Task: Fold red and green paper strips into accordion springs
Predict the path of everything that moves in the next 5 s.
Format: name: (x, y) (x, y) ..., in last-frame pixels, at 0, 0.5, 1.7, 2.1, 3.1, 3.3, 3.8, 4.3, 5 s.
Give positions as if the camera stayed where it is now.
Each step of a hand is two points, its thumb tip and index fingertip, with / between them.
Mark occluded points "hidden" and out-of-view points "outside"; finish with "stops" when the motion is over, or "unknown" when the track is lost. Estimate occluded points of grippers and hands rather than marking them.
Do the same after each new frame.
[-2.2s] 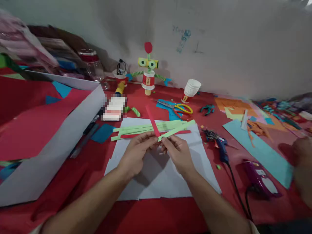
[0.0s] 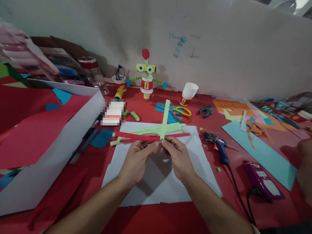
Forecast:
joined red and green paper strips (accordion spring): (162, 138) (158, 140) (160, 141) (162, 141) (162, 142) (163, 141) (163, 142) (163, 143) (160, 145)
left hand: (160, 142)/(160, 140) (158, 140)/(156, 138) (159, 142)/(159, 146) (158, 143)/(158, 147) (160, 144)/(159, 147) (162, 146)/(162, 147) (159, 145)/(158, 141) (158, 145)/(160, 142) (160, 145)/(155, 143)
right hand: (162, 140)/(160, 142) (158, 146)/(158, 140) (161, 142)/(160, 140) (164, 140)/(162, 140) (165, 142)/(161, 141) (166, 141)/(163, 141) (164, 142)/(162, 144) (165, 142)/(163, 144) (160, 145)/(157, 142)

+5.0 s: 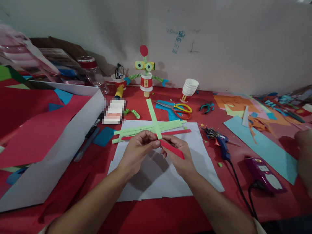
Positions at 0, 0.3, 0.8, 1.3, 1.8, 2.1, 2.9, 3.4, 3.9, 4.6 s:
joined red and green paper strips (accordion spring): (161, 141) (159, 140) (160, 138) (155, 138) (158, 151) (161, 145) (158, 139) (159, 140) (150, 133) (157, 147)
left hand: (161, 141)/(156, 140) (159, 140)/(153, 139) (156, 135)/(154, 133) (159, 140)/(156, 141) (157, 153)/(159, 151) (160, 146)/(163, 142) (159, 140)/(161, 138) (160, 144)/(161, 140) (153, 135)/(153, 134) (159, 145)/(160, 146)
right hand: (161, 141)/(158, 139) (160, 143)/(157, 138) (163, 137)/(161, 138) (157, 148)/(162, 137) (156, 159)/(156, 153) (160, 147)/(157, 143) (162, 143)/(159, 134) (162, 142)/(160, 138) (174, 136)/(181, 123) (174, 138)/(166, 139)

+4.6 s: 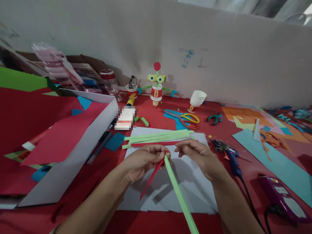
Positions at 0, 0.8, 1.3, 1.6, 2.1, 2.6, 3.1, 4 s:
joined red and green paper strips (accordion spring): (166, 156) (168, 149) (168, 151) (167, 150) (166, 150) (166, 151) (162, 144) (166, 149)
left hand: (168, 155)/(169, 155) (168, 148)/(165, 151) (168, 151)/(166, 151) (167, 149)/(164, 152) (167, 148)/(166, 152) (168, 152)/(168, 153) (164, 143)/(160, 146) (168, 145)/(167, 148)
right hand: (183, 148)/(175, 149) (170, 150)/(169, 145) (170, 151)/(170, 148) (168, 151)/(167, 148) (169, 155)/(168, 143) (167, 155)/(165, 154) (160, 160)/(166, 144) (169, 149)/(167, 148)

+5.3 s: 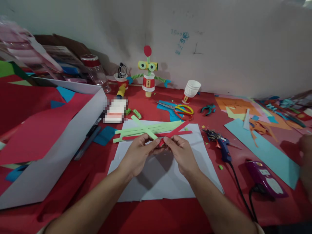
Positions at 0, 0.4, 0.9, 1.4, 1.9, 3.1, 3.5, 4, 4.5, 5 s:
left hand: (161, 139)/(160, 141) (162, 138)/(162, 138) (160, 138)/(159, 140) (159, 138)/(158, 138) (160, 139)/(159, 143) (161, 141)/(157, 141) (160, 141)/(154, 139) (161, 140)/(160, 136) (157, 139)/(155, 136) (159, 142)/(157, 142)
right hand: (165, 138)/(165, 145) (168, 135)/(165, 142) (163, 141)/(161, 138) (159, 144)/(161, 133) (163, 141)/(159, 142) (161, 145)/(159, 150) (158, 147)/(154, 148) (163, 140)/(162, 146) (162, 140)/(159, 136) (161, 146)/(159, 146)

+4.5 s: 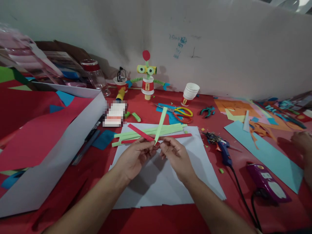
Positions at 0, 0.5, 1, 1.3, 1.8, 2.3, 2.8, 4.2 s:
left hand: (156, 143)/(154, 140) (158, 146)/(156, 145) (159, 142)/(160, 142) (159, 143)/(159, 137) (161, 144)/(161, 140) (158, 143)/(155, 144) (160, 145)/(157, 144) (159, 142)/(156, 139)
right hand: (161, 144)/(158, 140) (161, 150)/(158, 150) (161, 145)/(158, 145) (161, 145)/(159, 143) (161, 144)/(162, 145) (163, 142)/(162, 144) (161, 144)/(161, 145) (158, 147)/(157, 144)

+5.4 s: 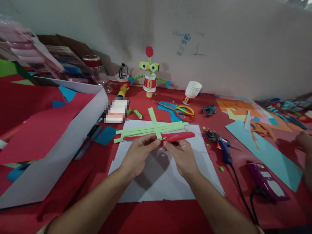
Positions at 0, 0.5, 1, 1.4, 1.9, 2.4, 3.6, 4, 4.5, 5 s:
left hand: (163, 141)/(164, 139) (162, 141)/(161, 145) (164, 146)/(160, 139) (163, 147)/(156, 142) (163, 141)/(161, 134) (163, 140)/(161, 135) (163, 141)/(162, 140) (162, 139)/(160, 140) (164, 140)/(158, 142) (161, 137)/(158, 134)
right hand: (164, 141)/(163, 141) (160, 145)/(162, 137) (160, 148)/(160, 148) (159, 148)/(158, 146) (160, 146)/(160, 140) (163, 141)/(158, 137) (164, 139)/(164, 140) (165, 139)/(164, 140) (162, 144)/(162, 142) (162, 142)/(161, 137)

